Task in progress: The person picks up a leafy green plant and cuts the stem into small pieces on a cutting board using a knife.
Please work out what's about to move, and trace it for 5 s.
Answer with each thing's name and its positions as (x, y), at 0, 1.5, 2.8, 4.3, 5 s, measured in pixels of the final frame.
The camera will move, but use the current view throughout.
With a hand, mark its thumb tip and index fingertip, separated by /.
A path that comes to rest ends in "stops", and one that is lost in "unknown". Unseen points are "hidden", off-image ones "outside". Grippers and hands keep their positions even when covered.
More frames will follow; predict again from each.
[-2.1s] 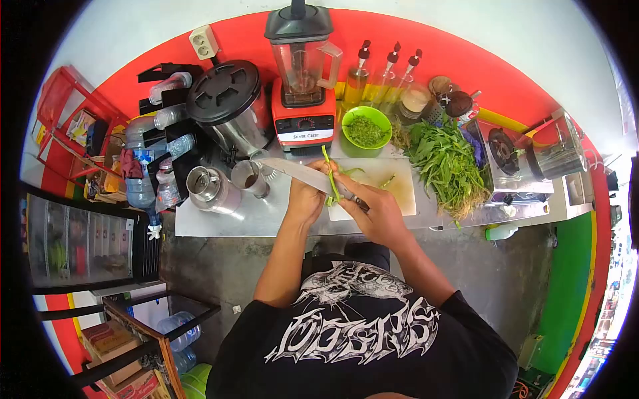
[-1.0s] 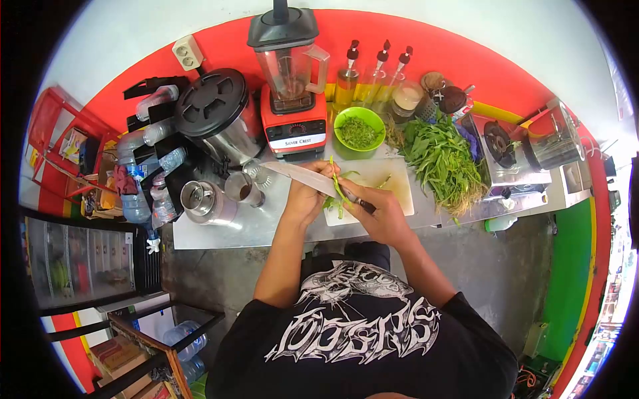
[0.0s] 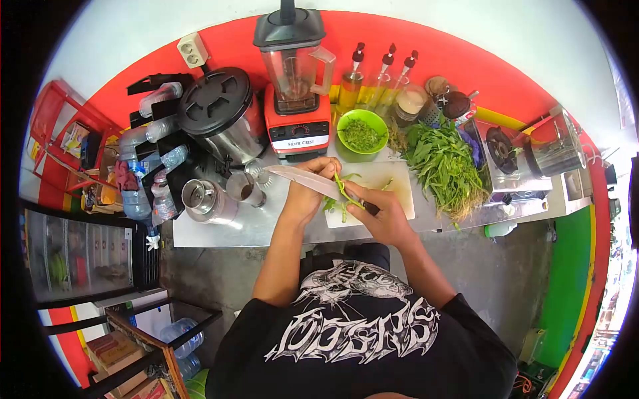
kitchen knife: (323, 186) (343, 168) (451, 186) (426, 180) (399, 191)
leafy green plant stem: (341, 190) (355, 176) (376, 188) (406, 181) (392, 174)
left hand: (335, 162)/(339, 167) (356, 187)/(354, 193) (377, 190)/(373, 180) (410, 175)/(410, 174) (384, 150)/(388, 160)
right hand: (350, 208)/(346, 180) (363, 192)/(361, 166) (459, 210)/(462, 194) (441, 203)/(437, 184) (421, 207)/(415, 182)

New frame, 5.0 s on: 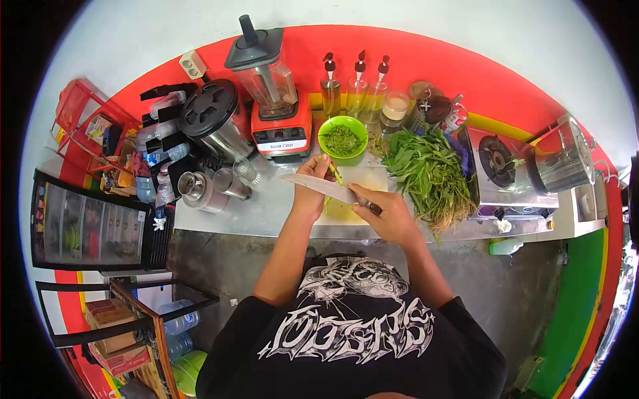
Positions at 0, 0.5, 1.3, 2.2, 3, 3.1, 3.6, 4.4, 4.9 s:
kitchen knife: (333, 191) (328, 191) (326, 189) (328, 185) (335, 179) (341, 170) (349, 168) (319, 196) (345, 191)
leafy green plant stem: (334, 176) (327, 176) (325, 177) (334, 178) (348, 185) (353, 181) (359, 178) (322, 204) (299, 198)
left hand: (327, 152)/(332, 162) (317, 153)/(323, 163) (317, 156)/(321, 163) (323, 156)/(332, 159) (343, 170)/(352, 165) (343, 176)/(354, 172) (354, 187)/(354, 195) (317, 210)/(317, 218) (299, 204)/(297, 206)
right hand: (356, 208)/(353, 183) (350, 209)/(347, 185) (350, 205)/(346, 184) (353, 203)/(348, 181) (358, 199)/(356, 177) (360, 196)/(362, 173) (369, 194)/(374, 172) (335, 206)/(337, 199) (348, 212)/(355, 198)

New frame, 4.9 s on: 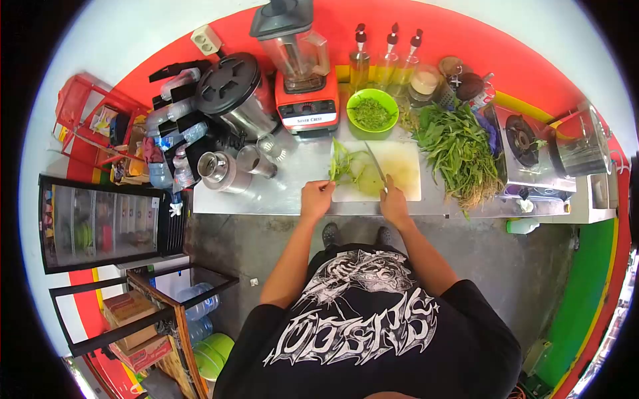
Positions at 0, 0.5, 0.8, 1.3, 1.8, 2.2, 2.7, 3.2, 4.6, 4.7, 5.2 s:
kitchen knife: (377, 167) (369, 170) (387, 179) (399, 175) (396, 175) (394, 179) (389, 175) (389, 169) (384, 168) stops
leafy green plant stem: (332, 175) (336, 176) (343, 174) (372, 178) (377, 183) stops
left hand: (333, 181)/(330, 183) (335, 182)/(331, 179) (338, 180)/(335, 180) (369, 180)/(368, 177) (376, 186)/(379, 184) stops
right hand: (381, 188)/(388, 174) (371, 191)/(377, 178) (391, 199)/(396, 189) (406, 194)/(408, 196) (403, 198)/(409, 195) (398, 203)/(405, 199) (398, 202)/(403, 197) (393, 191)/(402, 190) (386, 190)/(396, 190) (387, 188)/(395, 186) (388, 195)/(393, 192)

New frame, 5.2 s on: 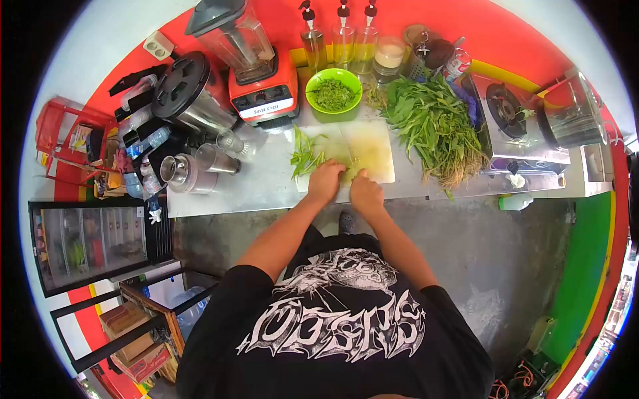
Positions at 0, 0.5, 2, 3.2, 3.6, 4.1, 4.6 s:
kitchen knife: (351, 156) (350, 153) (345, 153) (341, 157) stops
right hand: (357, 179)/(363, 176) (354, 177)/(364, 174) (351, 178)/(358, 174) (348, 181)/(355, 180) stops

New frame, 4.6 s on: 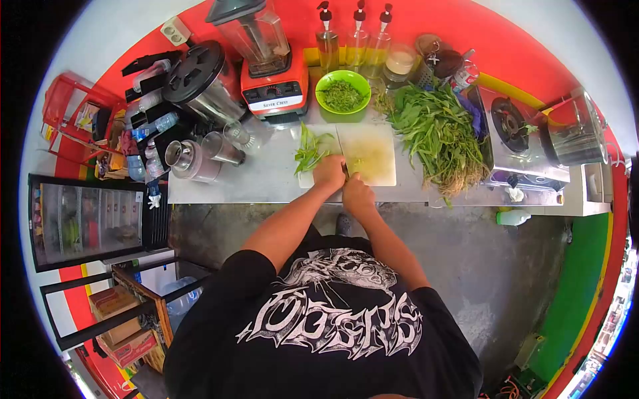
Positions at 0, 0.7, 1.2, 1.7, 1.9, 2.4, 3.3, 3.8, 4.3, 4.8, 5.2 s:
kitchen knife: (342, 154) (367, 155) (362, 157) (361, 152) (363, 159) (364, 156) (375, 163) (368, 154) (367, 155) stops
leafy green plant stem: (344, 165) (362, 164) (361, 167) (361, 165) (361, 166) (351, 165) (336, 160) (356, 168) stops
left hand: (339, 168)/(342, 166) (358, 166)/(359, 163) (357, 166)/(359, 166) (357, 167)/(358, 167) (357, 167)/(358, 166) (348, 163)/(350, 161) (333, 160)/(333, 158) (352, 171)/(354, 169) stops
right hand: (347, 181)/(355, 181) (366, 181)/(376, 182) (364, 184)/(372, 183) (364, 181)/(373, 180) (363, 190)/(373, 190) (364, 182)/(374, 182) (375, 188)/(384, 189) (372, 179)/(381, 180) (368, 180)/(378, 180) stops

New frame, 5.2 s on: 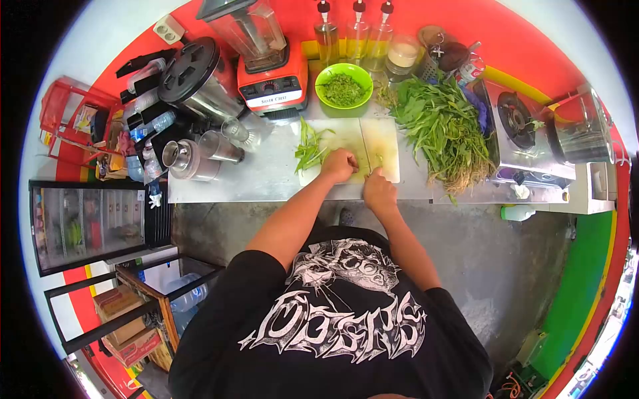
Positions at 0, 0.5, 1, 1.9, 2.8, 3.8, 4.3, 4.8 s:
kitchen knife: (365, 150) (365, 151) (365, 152) (361, 151) (360, 151) (354, 150) stops

